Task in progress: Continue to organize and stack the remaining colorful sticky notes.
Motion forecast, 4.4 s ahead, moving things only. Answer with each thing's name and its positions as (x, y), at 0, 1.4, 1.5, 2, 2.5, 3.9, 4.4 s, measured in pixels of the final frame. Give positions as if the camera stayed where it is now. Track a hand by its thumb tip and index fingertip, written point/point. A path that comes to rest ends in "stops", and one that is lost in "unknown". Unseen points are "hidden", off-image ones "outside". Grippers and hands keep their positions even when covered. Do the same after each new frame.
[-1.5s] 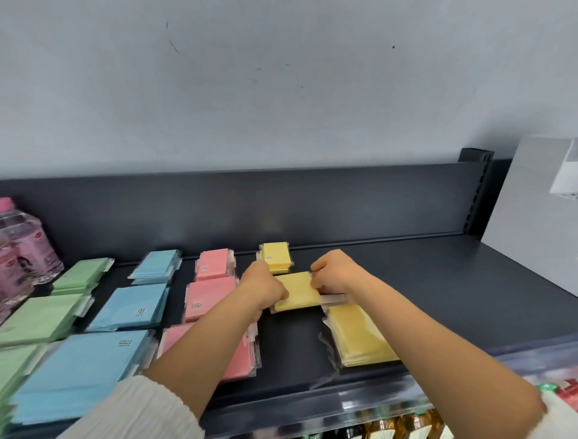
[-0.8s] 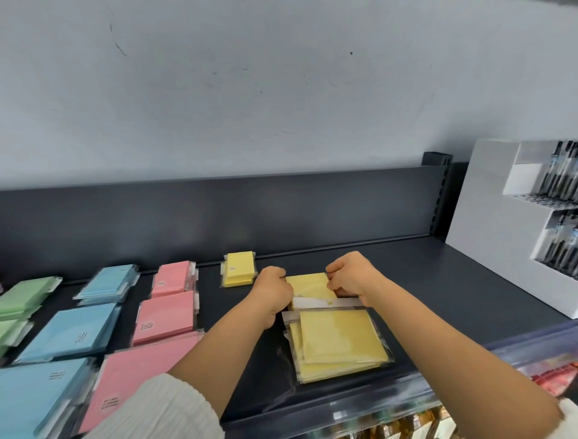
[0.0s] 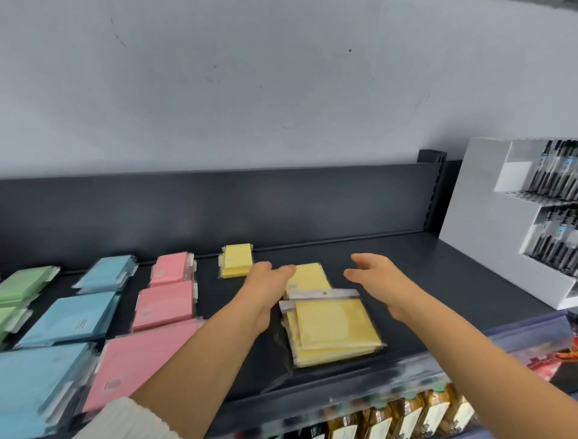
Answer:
small yellow sticky note stack: (237, 259) (237, 259) (237, 259) (259, 260) (289, 254) stops
small pink sticky note stack: (172, 268) (172, 268) (172, 268) (172, 268) (172, 268) (167, 269) (211, 265)
left hand: (295, 265)/(271, 261) (220, 249)/(221, 246) (219, 251)/(221, 249) (248, 253)/(252, 254) (280, 252)/(285, 249) (154, 275)/(165, 276) (190, 267)/(200, 274)
right hand: (343, 268)/(351, 250) (287, 258)/(292, 245) (278, 250)/(274, 248) (267, 256)/(265, 253) (296, 254)/(294, 247) (187, 272)/(180, 277) (233, 271)/(219, 270)

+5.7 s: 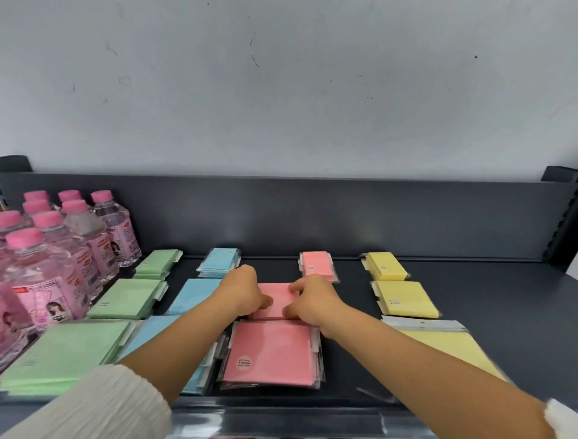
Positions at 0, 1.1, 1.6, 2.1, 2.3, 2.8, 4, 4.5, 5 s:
medium pink sticky note stack: (275, 300) (326, 299) stops
large pink sticky note stack: (271, 353) (271, 353) (271, 353) (274, 353) (275, 351) (279, 356) (322, 338) (328, 341) (320, 344)
left hand: (272, 300)/(252, 297) (315, 296)/(310, 294) (309, 294)/(288, 302) (262, 339)/(252, 305) (261, 341)/(249, 333) (267, 350)/(262, 326) (294, 327)/(296, 303) (309, 345)/(304, 317) (308, 361)/(294, 301)
right hand: (282, 310)/(290, 287) (341, 311)/(341, 283) (340, 306)/(340, 274) (312, 366)/(302, 328) (311, 366)/(307, 326) (308, 381)/(305, 322) (353, 330)/(349, 297) (361, 339)/(362, 304) (328, 338)/(319, 299)

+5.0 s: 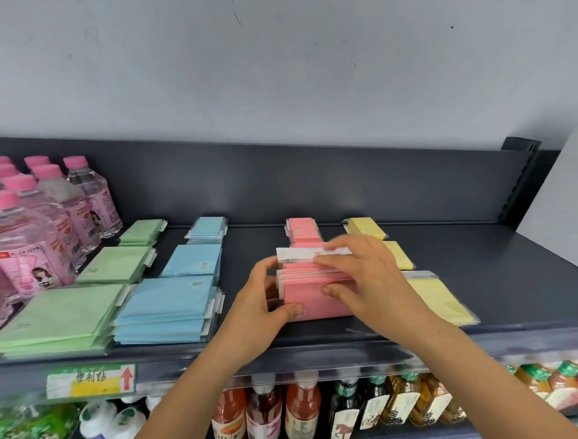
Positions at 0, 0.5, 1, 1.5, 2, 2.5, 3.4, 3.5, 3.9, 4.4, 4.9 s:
large pink sticky note stack: (313, 291) (327, 288) (331, 301) (333, 307) (332, 306) (320, 304) stops
large blue sticky note stack: (167, 308) (167, 308) (167, 308) (167, 308) (167, 308) (167, 308) (167, 308) (155, 309) (154, 308) (153, 288) (190, 301)
left hand: (303, 308)/(288, 256) (304, 275)/(303, 274) (315, 293)/(294, 263) (317, 332)/(311, 280) (320, 334)/(307, 276) (306, 310)/(292, 259) (154, 310)/(158, 280) (155, 311)/(158, 287) (152, 313)/(164, 268) (157, 274)/(151, 232) (176, 296)/(175, 271)
right hand: (321, 285)/(311, 252) (326, 271)/(318, 263) (326, 284)/(323, 278) (354, 333)/(331, 273) (353, 333)/(327, 271) (345, 304)/(312, 252) (191, 282)/(226, 294) (188, 285)/(217, 296) (185, 311)/(202, 304) (203, 296)/(207, 268) (223, 308)/(219, 272)

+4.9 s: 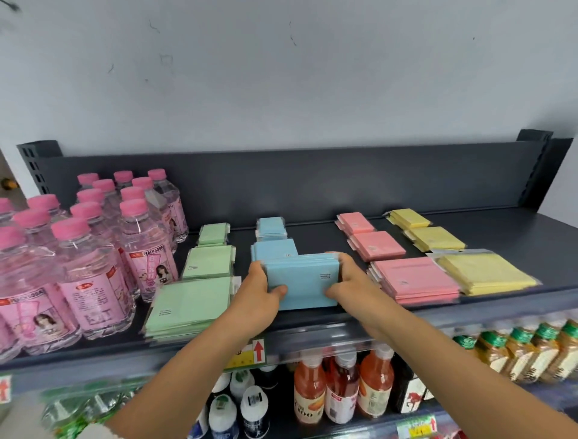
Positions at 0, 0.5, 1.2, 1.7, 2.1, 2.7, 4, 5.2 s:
large blue sticky note stack: (303, 282) (331, 289) stops
medium blue sticky note stack: (275, 250) (275, 250) (280, 255) (280, 255) (312, 255) (316, 252) stops
small blue sticky note stack: (271, 227) (271, 227) (271, 227) (271, 227) (271, 227) (271, 227) (305, 229) (302, 229)
medium green sticky note stack: (209, 262) (209, 262) (209, 262) (209, 262) (209, 262) (209, 262) (209, 262) (232, 258)
left hand: (284, 281)/(274, 261) (312, 279)/(308, 289) (268, 237)/(252, 254) (264, 252)/(264, 250) (297, 255)/(292, 254) (273, 228)/(271, 233) (294, 215)/(292, 222) (234, 258)/(217, 247)
right hand: (325, 289)/(316, 258) (349, 279)/(341, 256) (321, 250)/(320, 241) (294, 248)/(286, 244) (330, 255)/(324, 250) (334, 230)/(334, 233) (319, 228)/(310, 227) (249, 257)/(247, 245)

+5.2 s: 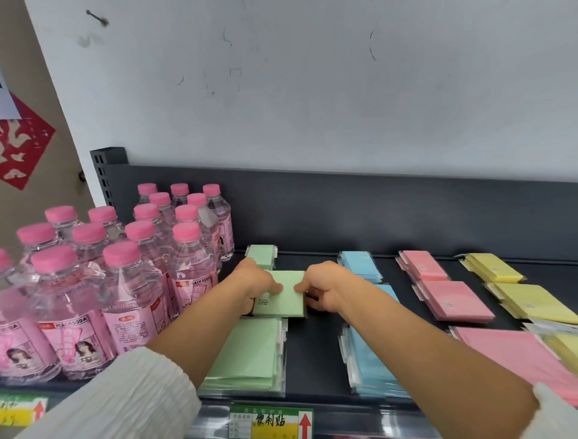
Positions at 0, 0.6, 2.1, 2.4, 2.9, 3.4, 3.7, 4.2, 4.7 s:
medium green sticky note stack: (280, 293) (290, 280) (288, 289) stops
large green sticky note stack: (244, 353) (244, 353) (242, 345) (246, 346) (250, 337) (275, 331) (282, 330) (285, 350) (287, 350)
left hand: (281, 292)/(263, 275) (279, 277)/(273, 248) (228, 342)/(206, 354) (231, 343)/(213, 321) (238, 346)/(224, 315) (248, 332)/(242, 302) (258, 320)/(256, 330) (254, 328)/(236, 342) (267, 243)/(262, 240)
right hand: (298, 292)/(297, 278) (305, 280)/(300, 259) (276, 317)/(289, 313) (261, 338)/(270, 326) (273, 351)/(272, 305) (302, 333)/(298, 289) (304, 327)/(308, 278) (305, 338)/(312, 333) (301, 244)/(304, 237)

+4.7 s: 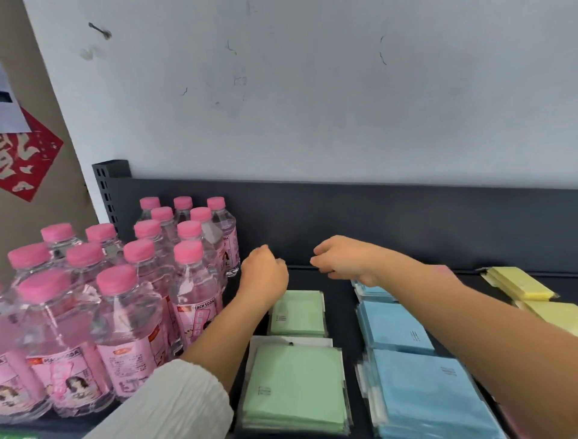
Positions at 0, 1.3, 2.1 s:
small green sticky note stack: hidden (299, 273) (311, 289)
left hand: (275, 259)/(269, 255) (282, 267)/(281, 273) (315, 390)/(306, 337)
right hand: (311, 260)/(313, 252) (310, 272)/(309, 269) (438, 402)/(414, 354)

